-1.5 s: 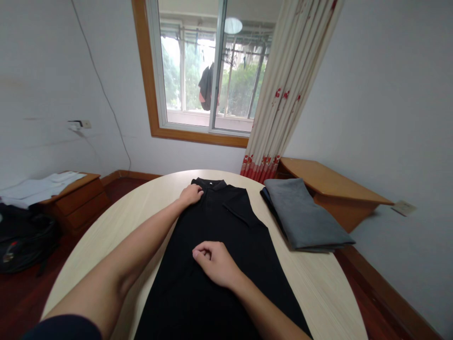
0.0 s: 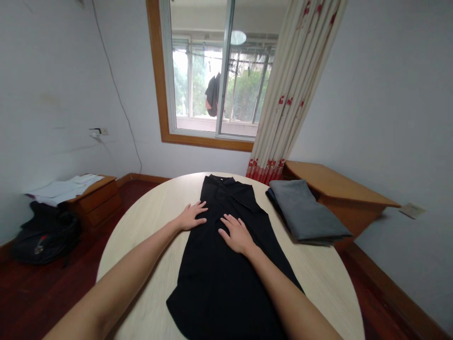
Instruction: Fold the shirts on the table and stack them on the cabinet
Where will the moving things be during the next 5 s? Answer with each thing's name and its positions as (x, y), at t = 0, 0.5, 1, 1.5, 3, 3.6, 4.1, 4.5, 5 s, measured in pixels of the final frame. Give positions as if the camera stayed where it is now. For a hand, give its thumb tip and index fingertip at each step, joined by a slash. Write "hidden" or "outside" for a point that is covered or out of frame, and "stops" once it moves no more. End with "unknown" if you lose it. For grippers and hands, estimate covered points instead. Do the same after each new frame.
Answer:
black polo shirt: (229, 241) (234, 252) (236, 259) (236, 262) (232, 237) (231, 218) (229, 226) (229, 243) (227, 244)
left hand: (207, 220)/(209, 209) (198, 281)/(204, 257) (172, 328)/(183, 313) (174, 315)/(182, 314) (229, 283)/(235, 252) (226, 265)/(231, 241) (226, 267)/(231, 241) (231, 287)/(238, 260) (262, 293)/(257, 308)
right hand: (220, 230)/(221, 219) (222, 260)/(220, 243) (203, 313)/(196, 310) (209, 296)/(202, 297) (198, 213)/(203, 202) (198, 190)/(207, 184) (202, 207)/(206, 199) (245, 245)/(244, 230) (278, 266)/(276, 246)

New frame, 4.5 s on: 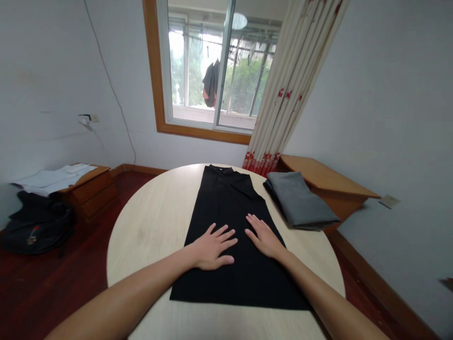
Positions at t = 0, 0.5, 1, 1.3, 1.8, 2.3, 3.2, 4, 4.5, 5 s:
black polo shirt: (231, 229) (230, 230) (225, 228) (227, 229) (225, 226) (221, 226) (222, 224) (222, 216) (223, 214) (224, 219)
left hand: (236, 265)/(240, 243) (265, 269)/(260, 282) (242, 260)/(258, 244) (240, 271)/(258, 270) (250, 279)/(260, 274) (248, 287)/(243, 277) (252, 274)/(250, 245) (243, 259)/(249, 249) (243, 260)/(248, 251) unknown
right hand: (246, 230)/(245, 218) (276, 247)/(274, 231) (253, 223)/(249, 216) (256, 196)/(255, 197) (243, 186)/(243, 183) (224, 194)/(226, 186) (223, 202)/(225, 193) (231, 177)/(234, 174) (224, 178)/(229, 174) (233, 171)/(236, 169)

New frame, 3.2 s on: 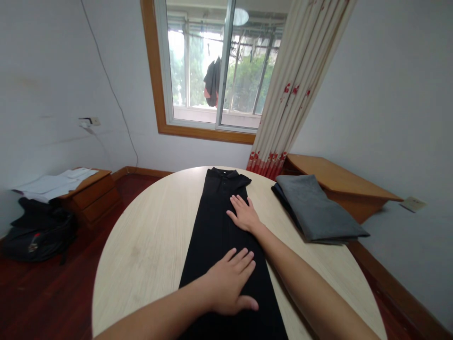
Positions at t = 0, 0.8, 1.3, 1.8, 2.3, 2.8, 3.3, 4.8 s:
black polo shirt: (226, 238) (226, 226) (227, 223) (228, 227) (225, 239) (224, 238) (225, 232) (228, 223)
left hand: (265, 311)/(261, 267) (251, 282)/(258, 269) (252, 282)/(257, 271) unknown
right hand: (227, 211)/(229, 199) (235, 181)/(239, 177) (227, 182)/(233, 177) (237, 174)/(240, 171) (236, 228)/(233, 210) (256, 248)/(246, 233) (255, 237)/(245, 227) (260, 256)/(262, 249)

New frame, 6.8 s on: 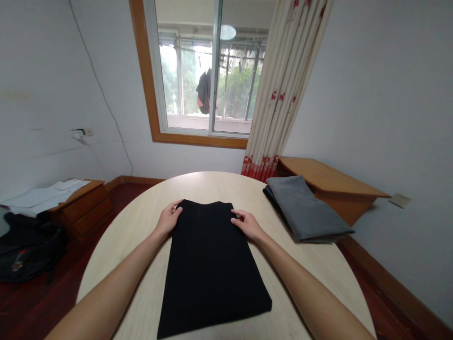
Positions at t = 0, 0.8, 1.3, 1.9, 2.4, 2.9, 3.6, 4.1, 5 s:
black polo shirt: (210, 260) (211, 255) (216, 229) (216, 229) (216, 231) (223, 267) (224, 273) (223, 265) (220, 214)
right hand: (232, 219)/(230, 211) (236, 232)/(236, 222) (243, 240)/(245, 235) (228, 241)/(226, 228) (242, 233)/(242, 220) (256, 260)/(253, 259) (248, 225)/(247, 216) (258, 243)/(246, 242) (247, 223)/(247, 228)

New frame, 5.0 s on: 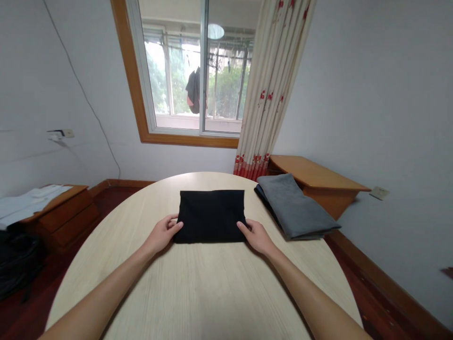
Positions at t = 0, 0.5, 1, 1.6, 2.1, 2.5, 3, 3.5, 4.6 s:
black polo shirt: (211, 217) (210, 228) (211, 232) (212, 232) (214, 258) (214, 256) (215, 253) (214, 256) (211, 248)
left hand: (185, 224)/(185, 218) (182, 243)/(175, 239) (181, 247)/(171, 250) (185, 252)/(167, 252) (187, 240)/(172, 254) (186, 225)/(175, 233) (195, 233)/(192, 227) (203, 246)/(201, 228) (172, 271)/(188, 233)
right hand: (238, 224)/(238, 229) (242, 239)/(251, 237) (242, 247)/(256, 249) (248, 243)/(260, 244) (246, 238)/(252, 243) (238, 223)/(238, 217) (230, 228)/(228, 220) (222, 239)/(223, 224) (231, 235)/(233, 224)

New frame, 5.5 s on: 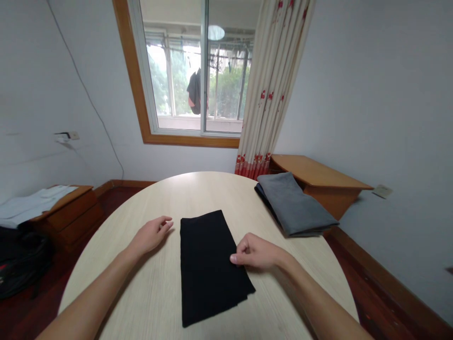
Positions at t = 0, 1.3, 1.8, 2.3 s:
left hand: (174, 222)/(173, 221) (189, 220)/(194, 211) (191, 220)/(200, 218) (195, 223)/(203, 226)
right hand: (229, 253)/(242, 264) (229, 228)/(223, 218) unknown

